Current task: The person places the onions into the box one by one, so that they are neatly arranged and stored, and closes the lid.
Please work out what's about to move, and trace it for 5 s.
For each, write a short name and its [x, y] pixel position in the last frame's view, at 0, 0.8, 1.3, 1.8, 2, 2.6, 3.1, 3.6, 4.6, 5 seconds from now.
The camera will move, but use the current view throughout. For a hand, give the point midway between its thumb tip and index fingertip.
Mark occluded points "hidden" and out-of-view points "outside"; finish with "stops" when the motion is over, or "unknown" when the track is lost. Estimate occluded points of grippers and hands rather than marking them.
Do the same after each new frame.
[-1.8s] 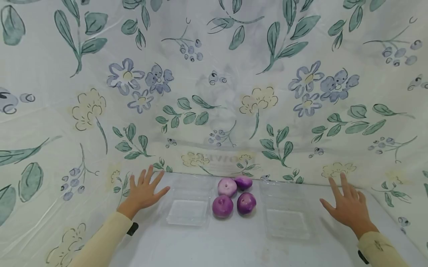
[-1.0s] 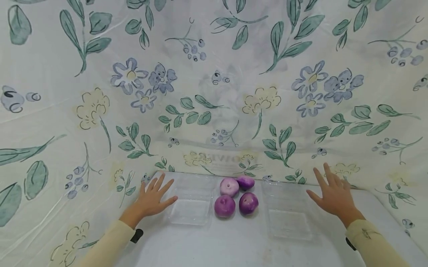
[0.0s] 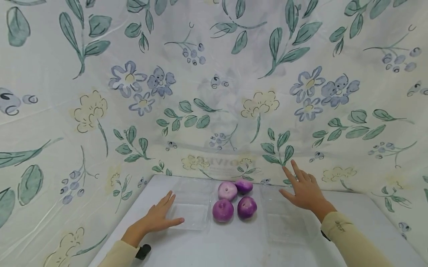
right hand: [270, 178] [245, 180] [233, 183] [225, 185] [223, 186] [211, 195] [205, 204] [204, 207] [203, 213] [202, 214]

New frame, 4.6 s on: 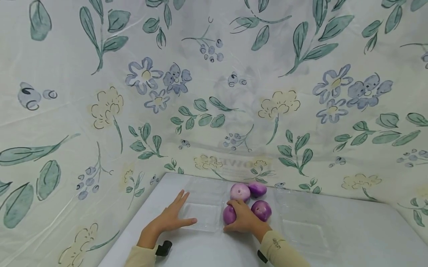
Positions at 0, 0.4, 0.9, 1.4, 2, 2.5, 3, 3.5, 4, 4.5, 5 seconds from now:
purple onion: [233, 215] [232, 217] [232, 213] [238, 208] [240, 207] [238, 202] [229, 198] [212, 199] [204, 201] [198, 205] [197, 207]
right hand: [215, 215] [214, 216] [215, 212] [220, 207] [223, 206] [221, 201] [211, 197] [196, 198] [186, 201] [183, 204] [182, 204]

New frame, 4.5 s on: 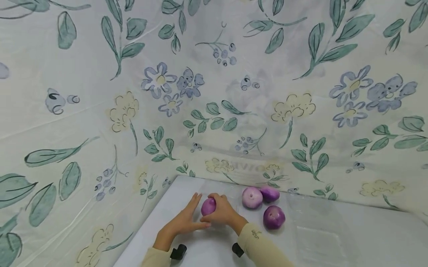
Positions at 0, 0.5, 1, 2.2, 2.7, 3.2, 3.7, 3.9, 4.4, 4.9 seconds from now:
right hand: [194, 206] [194, 207] [194, 209] [193, 209] [193, 209] [195, 208] [198, 200] [201, 196] [212, 193] [219, 192]

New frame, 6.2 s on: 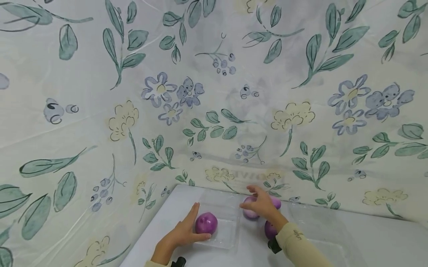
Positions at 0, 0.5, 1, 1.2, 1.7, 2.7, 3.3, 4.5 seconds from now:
right hand: [232, 195] [233, 193] [233, 196] [234, 197] [236, 203] [234, 209] [236, 205] [237, 202]

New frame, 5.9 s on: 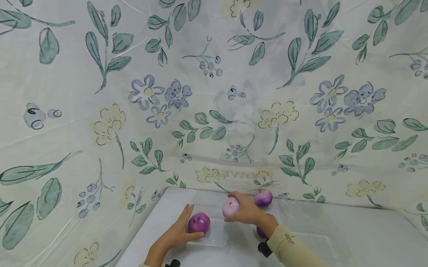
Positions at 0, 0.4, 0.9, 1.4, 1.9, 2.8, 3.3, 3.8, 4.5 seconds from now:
pale pink and purple onion: [232, 208] [226, 211] [220, 218] [217, 220] [216, 223] [217, 224] stops
right hand: [216, 206] [209, 210] [204, 217] [203, 219] [201, 222] [201, 223] [201, 223] [201, 218] [215, 198]

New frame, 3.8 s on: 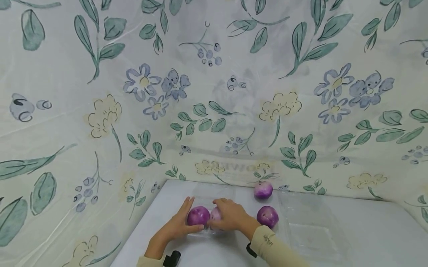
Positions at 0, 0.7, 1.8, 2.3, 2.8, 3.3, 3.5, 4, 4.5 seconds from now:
right hand: [201, 211] [214, 192] [221, 195] [223, 195] [220, 195] stops

